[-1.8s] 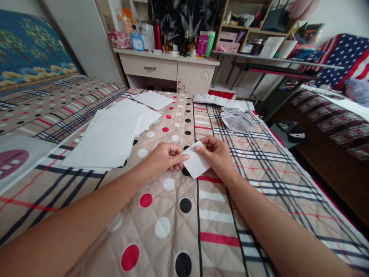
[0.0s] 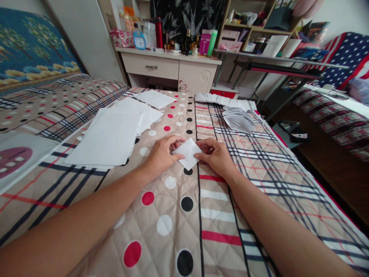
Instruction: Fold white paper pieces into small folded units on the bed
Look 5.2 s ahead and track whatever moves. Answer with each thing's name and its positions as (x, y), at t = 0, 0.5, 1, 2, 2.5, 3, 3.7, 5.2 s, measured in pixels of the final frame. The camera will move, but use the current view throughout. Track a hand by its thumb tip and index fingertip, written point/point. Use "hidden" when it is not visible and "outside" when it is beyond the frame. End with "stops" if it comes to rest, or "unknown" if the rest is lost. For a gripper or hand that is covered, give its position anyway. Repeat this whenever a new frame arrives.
left hand: (183, 156)/(186, 141) (188, 161)/(184, 155) (180, 156)/(181, 152) (177, 159)/(184, 165) (177, 158)/(182, 161) (178, 161)/(183, 164) (174, 159)/(182, 163) (188, 167)/(184, 144)
right hand: (194, 155)/(195, 145) (192, 159)/(195, 156) (194, 159)/(196, 158) (204, 161)/(196, 166) (203, 161)/(194, 163) (203, 164)/(192, 168) (202, 164)/(191, 168) (193, 162)/(198, 162)

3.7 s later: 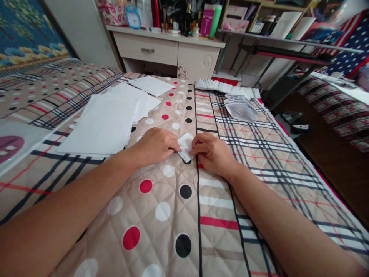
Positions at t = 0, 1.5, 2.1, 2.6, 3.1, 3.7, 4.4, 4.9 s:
small folded white paper: (186, 147) (187, 144) (190, 143) (193, 143) (197, 141) stops
left hand: (173, 148)/(181, 152) (187, 156)/(183, 133) (193, 155)/(184, 135) (192, 148)/(186, 143) (189, 147)/(186, 142) (183, 144)/(188, 145) (183, 144)/(187, 146) (184, 142)/(187, 149)
right hand: (201, 153)/(190, 157) (192, 151)/(197, 151) (186, 150)/(193, 152) (189, 144)/(190, 146) (194, 143)/(194, 143) stops

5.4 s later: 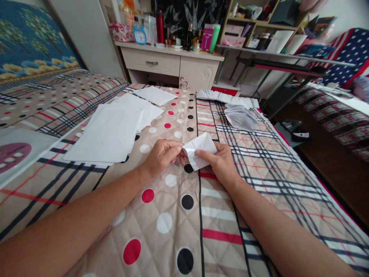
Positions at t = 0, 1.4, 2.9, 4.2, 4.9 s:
small folded white paper: (199, 150) (196, 153) (191, 145) (196, 144) (189, 154)
left hand: (184, 148)/(189, 160) (193, 153)/(188, 156) (177, 132)/(181, 138) (187, 154)/(189, 151) (187, 158)/(183, 154)
right hand: (196, 152)/(197, 152) (191, 155)/(193, 157) (190, 148)/(192, 152) (192, 151)/(194, 134) (188, 154)/(187, 148)

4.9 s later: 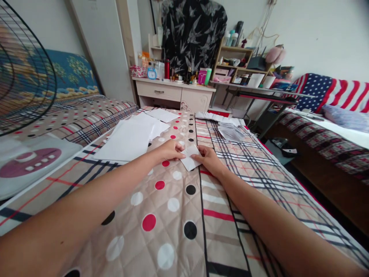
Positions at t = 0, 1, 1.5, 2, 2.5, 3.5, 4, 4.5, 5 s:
small folded white paper: (191, 157) (190, 164) (190, 165) (189, 165) (189, 166) (190, 165) (189, 165) (189, 165) (192, 155)
left hand: (189, 159)/(186, 158) (185, 156)/(185, 160) (184, 158)/(183, 163) (183, 159)/(184, 164) (183, 160)/(183, 165) (179, 158)/(181, 164) (176, 157)/(181, 160) (178, 161)/(177, 160) (188, 156)/(184, 157)
right hand: (190, 157)/(189, 153) (199, 160)/(193, 161) (201, 164)/(193, 167) (200, 165)/(194, 170) (199, 167)/(193, 170) (194, 166)/(192, 160) (194, 165)/(192, 161) (194, 166)/(194, 161) (192, 158)/(195, 150)

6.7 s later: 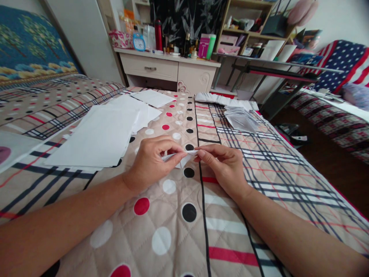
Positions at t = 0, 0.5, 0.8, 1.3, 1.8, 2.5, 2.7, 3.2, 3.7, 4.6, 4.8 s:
small folded white paper: (184, 156) (186, 157) (187, 159) (187, 159) (185, 160) (182, 167) (187, 159) (190, 154) (192, 152) (191, 143) (188, 145)
left hand: (186, 152)/(184, 156) (187, 156)/(186, 159) (187, 157)/(185, 161) (189, 156)/(188, 161) (190, 157)/(188, 160) (191, 156)/(187, 160) (186, 153)/(183, 155) (182, 148)/(177, 152) (185, 147)/(176, 153) (189, 144)/(187, 148) (189, 147)/(183, 139)
right hand: (198, 152)/(194, 153) (190, 159)/(189, 157) (191, 160)/(188, 160) (192, 161)/(188, 159) (192, 160)/(187, 160) (191, 158)/(195, 162) (197, 151)/(200, 156) (201, 144)/(204, 152) (202, 143)/(207, 154) (216, 130)/(207, 148) (190, 146)/(194, 145)

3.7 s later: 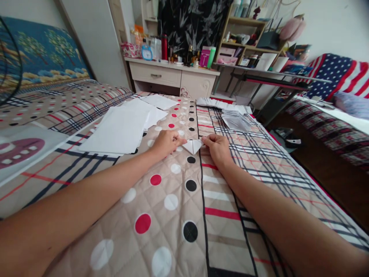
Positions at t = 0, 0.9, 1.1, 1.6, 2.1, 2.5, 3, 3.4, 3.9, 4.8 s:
small folded white paper: (193, 145) (193, 137) (190, 138) (191, 146) (188, 143) (189, 144) (192, 141) (196, 146) (194, 141) (186, 141)
left hand: (187, 142)/(181, 146) (191, 138)/(189, 142) (192, 140)/(186, 134) (191, 140)/(189, 146) (188, 134)/(187, 144) (189, 136)/(190, 141) (188, 139)/(188, 127) (188, 148)/(201, 136) (192, 151)/(190, 148) (193, 148)/(192, 140)
right hand: (202, 138)/(206, 147) (212, 127)/(206, 141) (193, 138)/(195, 139) (193, 139)/(197, 149) (193, 139)/(195, 145) (194, 138)/(195, 144) (194, 138)/(194, 141) (194, 145)/(194, 144) (193, 143)/(197, 147) (186, 144)/(193, 142)

